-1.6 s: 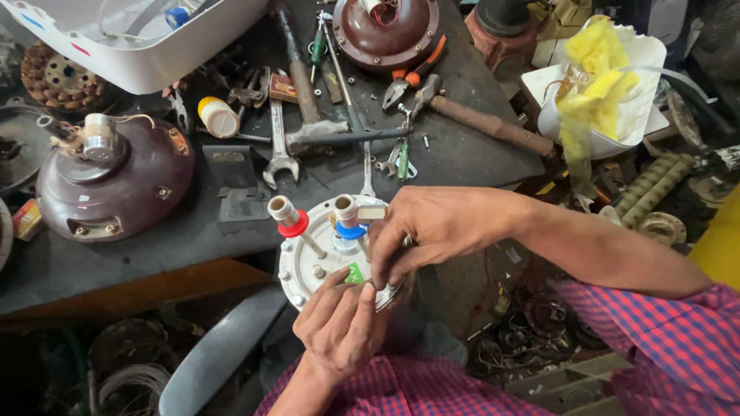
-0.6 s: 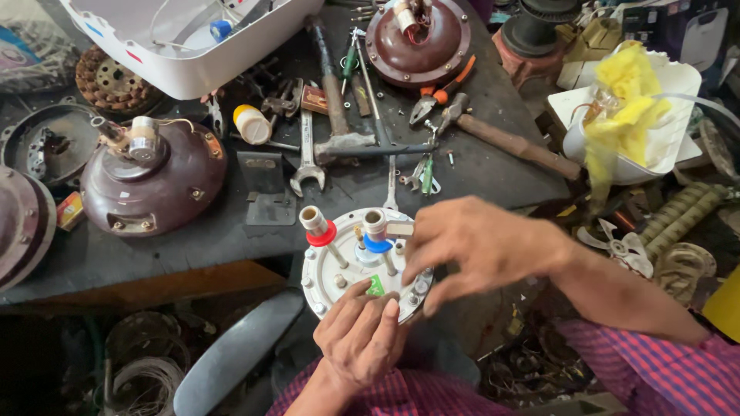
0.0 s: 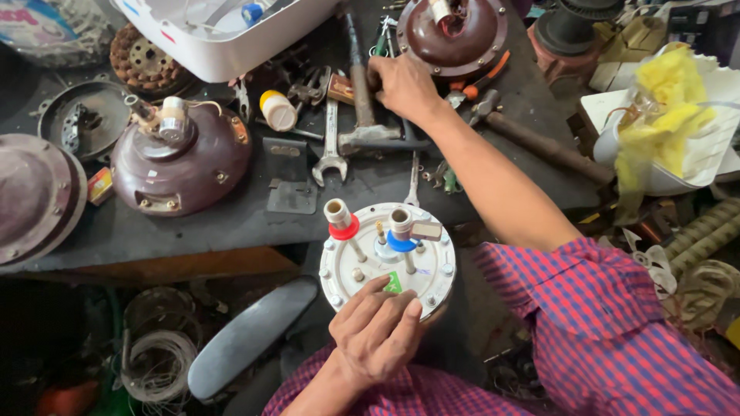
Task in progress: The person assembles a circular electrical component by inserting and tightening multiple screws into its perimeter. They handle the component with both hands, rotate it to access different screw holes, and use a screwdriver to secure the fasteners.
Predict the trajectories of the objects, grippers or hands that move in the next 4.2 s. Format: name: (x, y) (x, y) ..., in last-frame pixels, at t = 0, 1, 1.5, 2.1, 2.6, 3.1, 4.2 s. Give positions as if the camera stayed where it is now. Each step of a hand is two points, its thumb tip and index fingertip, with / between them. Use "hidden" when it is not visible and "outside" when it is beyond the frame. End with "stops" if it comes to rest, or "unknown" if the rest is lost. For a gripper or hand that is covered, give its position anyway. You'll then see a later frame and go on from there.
left hand: (419, 305)/(416, 298) (422, 297)/(404, 279) (425, 301)/(404, 283) (426, 298)/(415, 286) stops
right hand: (378, 90)/(375, 81) (430, 293)/(414, 274) (421, 316)/(404, 269) (455, 273)/(451, 219) (431, 306)/(426, 226) (413, 316)/(424, 211) (434, 302)/(428, 272)

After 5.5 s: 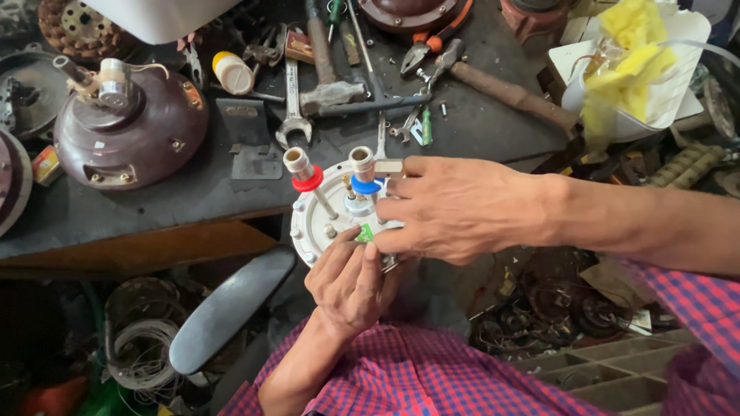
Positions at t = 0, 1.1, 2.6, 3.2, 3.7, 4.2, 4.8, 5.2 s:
round metal heater tank with red and blue pipe fittings: (353, 220) (361, 218) (432, 277) (441, 283) (446, 283) (450, 285) (445, 278) (428, 265)
short steel bolt: (444, 110) hidden hidden hidden (478, 227) (483, 228) (482, 220) (469, 207)
left hand: (403, 252)/(373, 238) (410, 248)/(386, 228) (446, 361)/(467, 341) (448, 367)/(464, 349) (460, 368)/(472, 347) (462, 375)/(478, 354) (450, 373)/(470, 346) (394, 248)/(393, 160)
right hand: (410, 248)/(400, 237) (439, 100)/(443, 83) (461, 221)/(448, 213) (491, 224)/(471, 224) (497, 233)/(478, 213) (491, 237)/(468, 230) (486, 239)/(478, 231) (473, 218)/(460, 220)

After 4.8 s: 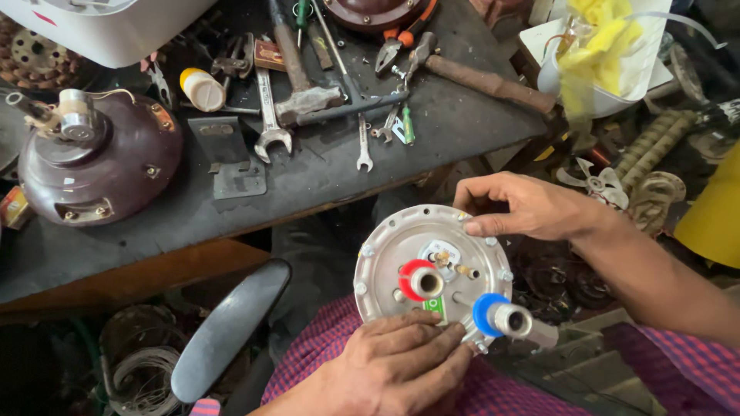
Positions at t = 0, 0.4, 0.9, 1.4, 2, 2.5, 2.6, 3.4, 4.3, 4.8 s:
round metal heater tank with red and blue pipe fittings: (432, 281) (416, 268) (386, 261) (372, 271) (368, 270) (353, 263) (351, 261) (356, 255) stops
short steel bolt: (464, 217) (449, 206) (412, 197) (397, 208) (392, 209) (358, 198) (352, 196) (354, 191) (359, 189) (360, 188)
small steel nut: hidden hidden hidden hidden hidden hidden hidden (341, 190) (350, 190) (358, 189)
left hand: (447, 376)/(463, 348) (374, 260)/(365, 170) (340, 259)/(393, 155) (358, 210)/(378, 173) (353, 209)/(372, 171) (319, 209)/(327, 167) (313, 209)/(318, 166) (317, 204)/(320, 163) stops
right hand: (470, 236)/(461, 228) (454, 217)/(443, 219) (406, 129)/(405, 117) (389, 132)/(381, 120) (367, 133)/(364, 121) (371, 134)/(367, 127) (369, 132)/(367, 125) (340, 199)/(323, 175) (351, 201)/(330, 171) (354, 205)/(358, 183)

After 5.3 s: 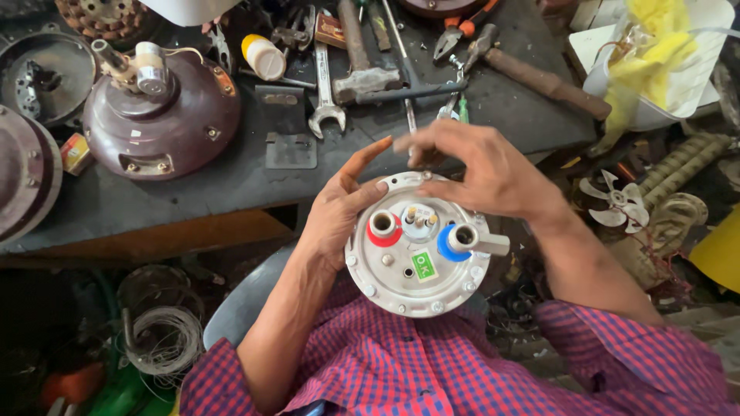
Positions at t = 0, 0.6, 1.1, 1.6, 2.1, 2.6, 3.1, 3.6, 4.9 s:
left hand: (387, 186)/(389, 140) (390, 186)/(393, 141) (391, 187)/(393, 141) (392, 185)/(392, 139) (389, 180)/(391, 138) (380, 183)/(383, 133) (377, 180)/(379, 133) (377, 185)/(379, 132) (371, 183)/(374, 136)
right hand: (414, 193)/(400, 144) (416, 191)/(403, 140) (417, 192)/(407, 147) (422, 187)/(406, 151) (422, 188)/(411, 154) (429, 175)/(432, 155) (417, 177)/(424, 160) (408, 177)/(423, 163) (462, 117)/(468, 104)

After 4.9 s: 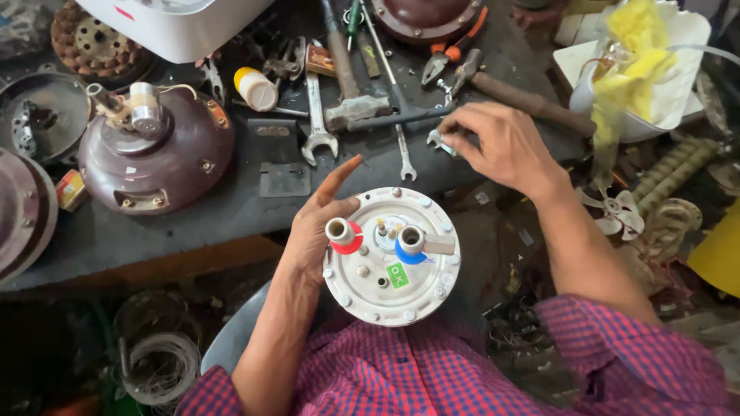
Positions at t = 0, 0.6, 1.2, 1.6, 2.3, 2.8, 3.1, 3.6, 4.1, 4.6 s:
round metal heater tank with red and blue pipe fittings: (391, 257) (407, 257) (409, 264) (414, 272) (431, 274) (440, 241) (433, 222) stops
short steel bolt: (397, 192) hidden hidden hidden hidden (463, 177) (457, 162) stops
small steel nut: (397, 192) (410, 197) (424, 203) hidden hidden (463, 177) (457, 162) stops
short steel bolt: (443, 86) (443, 86) (443, 86) (443, 86) (443, 86) (438, 100) (435, 109) (431, 123) stops
left hand: (357, 204)/(359, 159) (376, 203)/(375, 155) (384, 208)/(385, 156) (392, 213)/(395, 159) (408, 209)/(412, 163) (414, 173)/(421, 142) (417, 145)/(430, 118) (435, 126)/(411, 79) (420, 122)/(400, 89) (420, 127)/(395, 93)
right hand: (442, 138)/(447, 126) (415, 207)/(404, 193) (429, 220)/(413, 201) (442, 229)/(420, 211) (452, 228)/(439, 213) (439, 94)/(440, 76) (451, 87)/(446, 78) (441, 111)/(437, 106) (435, 122)/(432, 106) (435, 127)/(430, 114)

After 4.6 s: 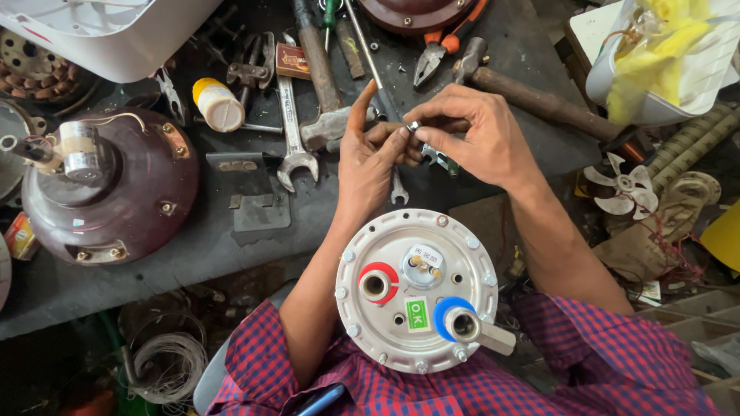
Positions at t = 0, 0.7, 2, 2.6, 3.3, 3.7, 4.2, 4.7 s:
short steel bolt: (413, 126) (414, 129) (384, 157) hidden hidden hidden (401, 222) (427, 131)
left hand: (404, 132)/(374, 86) (407, 131)/(376, 85) (378, 158)/(391, 125) (395, 216)/(411, 129) (406, 228)/(455, 151) (404, 227)/(442, 145) (403, 234)/(446, 185) (421, 135)/(419, 75)
right hand: (422, 134)/(415, 118) (422, 140)/(410, 122) (474, 128)/(470, 114) (471, 119)/(471, 114) (469, 118)/(468, 112) (467, 118)/(466, 112) (470, 117)/(464, 109) (458, 118)/(458, 104)

